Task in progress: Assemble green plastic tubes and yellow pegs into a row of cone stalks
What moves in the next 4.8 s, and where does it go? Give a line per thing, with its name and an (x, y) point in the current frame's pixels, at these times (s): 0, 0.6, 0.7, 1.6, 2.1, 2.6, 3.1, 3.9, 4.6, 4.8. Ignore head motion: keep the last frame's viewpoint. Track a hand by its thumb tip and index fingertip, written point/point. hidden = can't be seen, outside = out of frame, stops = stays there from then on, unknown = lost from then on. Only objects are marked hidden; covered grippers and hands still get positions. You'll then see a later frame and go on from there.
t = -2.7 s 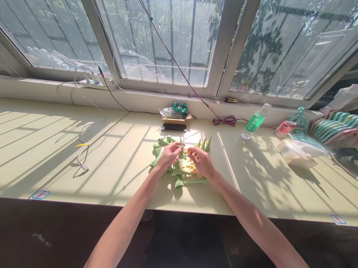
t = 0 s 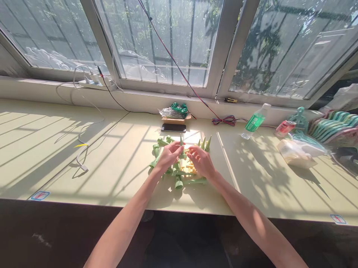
green plastic cone tube: (182, 148) (182, 148) (182, 148) (183, 148) (185, 149) (185, 148) (183, 147) (185, 147) (188, 148) (189, 150)
left hand: (187, 146)/(186, 145) (186, 147)/(186, 146) (187, 147)/(187, 146) (188, 148)/(188, 147) (189, 150)/(189, 147) (189, 150)/(189, 147) (188, 150)/(188, 144) (189, 151)/(187, 147) (189, 153)/(191, 150) (189, 153)/(192, 150)
right hand: (188, 153)/(187, 151) (189, 155)/(187, 151) (189, 155)/(187, 152) (189, 154)/(186, 150) (190, 153)/(190, 160) (189, 152)/(190, 158) (189, 153)/(188, 152) (190, 152)/(191, 157) (192, 152)/(195, 159) (191, 150)/(197, 160)

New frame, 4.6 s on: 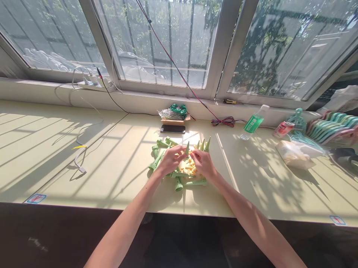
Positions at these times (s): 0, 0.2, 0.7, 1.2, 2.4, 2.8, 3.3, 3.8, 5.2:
green plastic cone tube: (187, 150) (188, 151) (186, 148) (184, 149) (186, 148) (186, 149) (186, 149) (180, 149) (180, 146)
left hand: (189, 154)/(191, 151) (188, 154)/(192, 152) (188, 154)/(189, 150) (186, 150)/(185, 147) (189, 154)/(189, 150) (189, 154)/(191, 151) (188, 154)/(189, 151) (183, 149)/(181, 146) (182, 147)/(180, 144)
right hand: (191, 153)/(194, 160) (191, 151)/(196, 162) (191, 150)/(195, 160) (189, 154)/(187, 151) (189, 152)/(194, 160) (188, 155)/(193, 160) (188, 156)/(191, 160) (191, 151)/(189, 153) (192, 150)/(189, 152)

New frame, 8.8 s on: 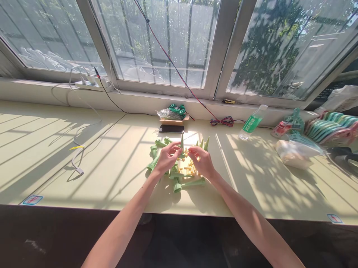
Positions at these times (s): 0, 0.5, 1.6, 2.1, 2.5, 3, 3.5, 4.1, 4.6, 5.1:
left hand: (184, 149)/(183, 144) (185, 150)/(183, 144) (184, 150)/(184, 144) (185, 151)/(185, 146) (185, 151)/(185, 145) (184, 151)/(184, 145) (187, 155)/(187, 151) stops
right hand: (189, 152)/(187, 152) (189, 151)/(189, 156) (187, 153)/(188, 154) (189, 151)/(190, 158) (188, 153)/(192, 160) (187, 153)/(189, 155) (188, 154)/(190, 158) (189, 153)/(191, 160) (188, 154)/(191, 159) (189, 153)/(193, 161)

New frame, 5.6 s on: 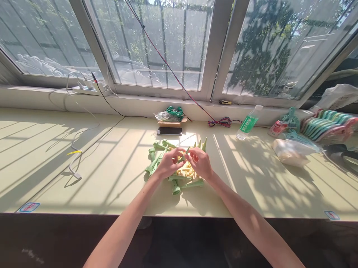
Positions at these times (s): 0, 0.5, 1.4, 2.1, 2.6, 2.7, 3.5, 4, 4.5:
green plastic cone tube: (186, 153) (202, 145) (207, 136) (208, 140) stops
green plastic cone tube: (194, 184) (194, 184) (194, 184) (194, 184) (188, 183) (188, 184) (186, 154) (186, 153) (178, 145)
left hand: (186, 162)/(187, 153) (185, 155)/(185, 151) (184, 157)/(187, 158) (184, 153)/(185, 155) (183, 151)/(182, 156) (183, 151)/(182, 157) (185, 154)/(185, 153) (185, 158)/(186, 156) (182, 151)/(181, 151)
right hand: (186, 154)/(186, 155) (202, 144)/(202, 148) (207, 135)/(206, 138) (199, 147)/(200, 146) (190, 186)/(188, 183) (190, 184)/(190, 185) (186, 152)/(186, 153) (188, 152)/(187, 154) (184, 165)/(185, 166)

